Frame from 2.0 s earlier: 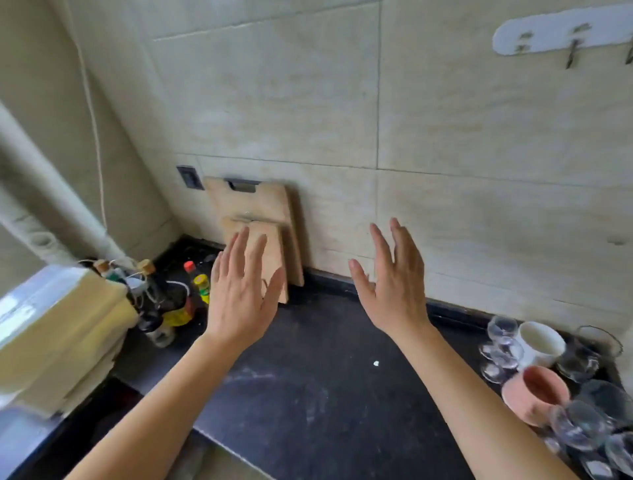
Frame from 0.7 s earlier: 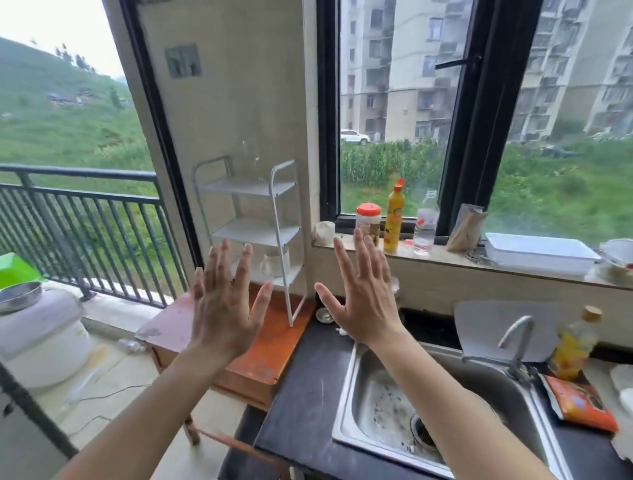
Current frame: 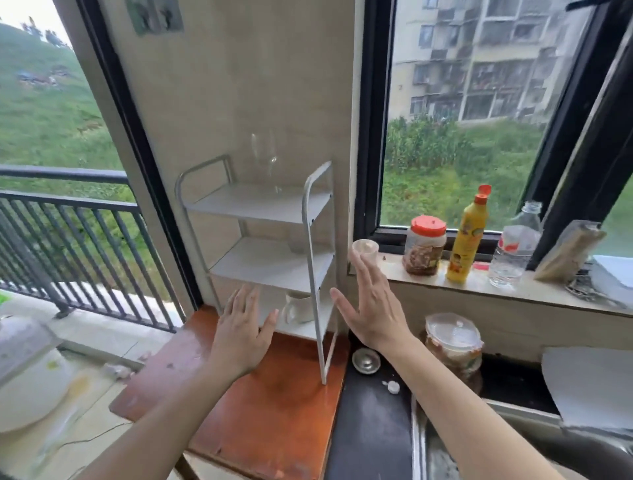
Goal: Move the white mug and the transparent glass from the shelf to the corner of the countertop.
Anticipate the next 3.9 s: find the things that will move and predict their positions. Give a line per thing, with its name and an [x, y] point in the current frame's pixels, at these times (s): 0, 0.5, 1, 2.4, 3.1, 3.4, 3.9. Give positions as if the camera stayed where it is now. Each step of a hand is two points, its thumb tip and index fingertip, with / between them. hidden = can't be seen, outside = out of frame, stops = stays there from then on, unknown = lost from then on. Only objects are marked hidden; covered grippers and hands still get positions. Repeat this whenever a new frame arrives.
white ceramic mug: [300, 306] [300, 306] [293, 311] [325, 447] hidden hidden hidden
clear patterned glass mug: [300, 240] [300, 240] [293, 239] outside hidden hidden hidden
left hand: [273, 310]/[256, 284] [294, 303]/[288, 296] [268, 307]/[264, 310] [308, 453]/outside unknown
right hand: [333, 288]/[353, 249] [298, 253]/[302, 250] [294, 232]/[310, 238] outside unknown

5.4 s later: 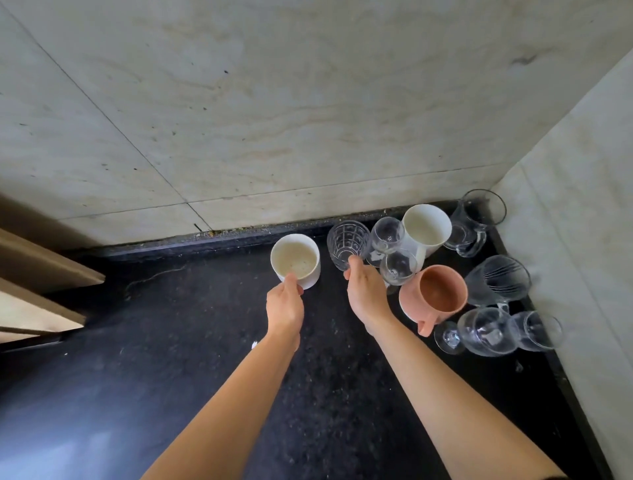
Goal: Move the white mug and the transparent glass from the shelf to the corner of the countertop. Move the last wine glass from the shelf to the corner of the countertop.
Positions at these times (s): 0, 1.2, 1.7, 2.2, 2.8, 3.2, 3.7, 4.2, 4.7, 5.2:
clear patterned glass mug: [349, 244] [345, 223] stops
left hand: [291, 277]/[300, 295] outside unknown
right hand: [356, 258]/[351, 284] [245, 200]/[275, 117] unknown

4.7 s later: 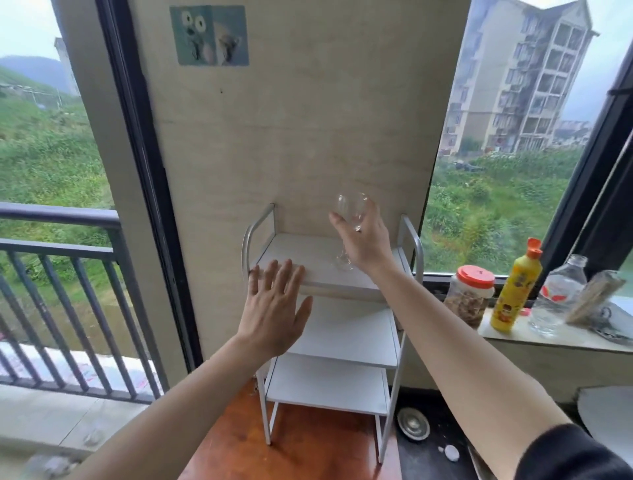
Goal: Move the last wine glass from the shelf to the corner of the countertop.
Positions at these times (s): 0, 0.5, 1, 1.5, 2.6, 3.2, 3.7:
clear wine glass: [350, 218] [403, 308] outside hidden hidden hidden hidden
left hand: [309, 296]/[298, 266] [326, 350]/[316, 315] outside/[528, 432] unknown
right hand: [333, 213]/[352, 203] [380, 310]/[406, 282] outside unknown

